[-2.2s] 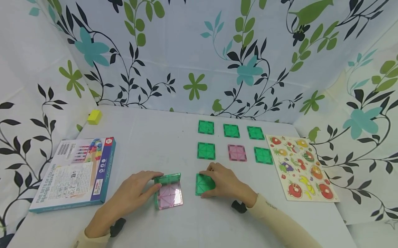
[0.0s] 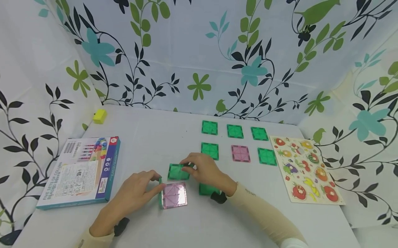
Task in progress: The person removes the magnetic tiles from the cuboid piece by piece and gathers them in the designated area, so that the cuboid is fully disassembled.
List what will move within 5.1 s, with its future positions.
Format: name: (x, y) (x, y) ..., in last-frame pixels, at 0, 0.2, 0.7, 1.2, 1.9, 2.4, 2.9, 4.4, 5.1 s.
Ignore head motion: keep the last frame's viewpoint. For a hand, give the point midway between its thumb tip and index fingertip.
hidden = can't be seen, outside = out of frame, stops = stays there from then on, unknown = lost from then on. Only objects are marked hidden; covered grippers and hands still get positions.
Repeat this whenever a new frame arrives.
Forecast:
green square magnetic tile: (179, 172) (190, 163) (234, 164) (245, 179) (245, 184) stops
right hand: (178, 167) (190, 159) (233, 157) (243, 171) (241, 174) (237, 184) (230, 179) (171, 196) (175, 189)

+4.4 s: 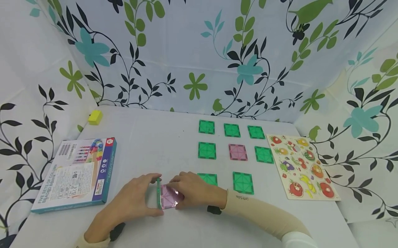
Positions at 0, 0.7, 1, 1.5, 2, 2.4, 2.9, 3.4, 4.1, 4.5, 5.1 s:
pink square magnetic tile: (172, 196) (176, 189) (187, 177) (230, 167) (262, 174) (272, 180) stops
green square magnetic tile: (159, 194) (161, 191) (161, 190) (162, 188) (160, 188) (161, 188) (161, 188) (163, 187) (167, 185) (170, 181) (176, 149)
left hand: (160, 192) (161, 189) (161, 188) (162, 187) (161, 186) (162, 186) (162, 186) (163, 186) (166, 183) (167, 179) (160, 173)
right hand: (169, 196) (172, 189) (183, 178) (224, 167) (255, 172) (265, 180) (264, 181) (214, 170) (163, 182) (166, 178) (173, 150)

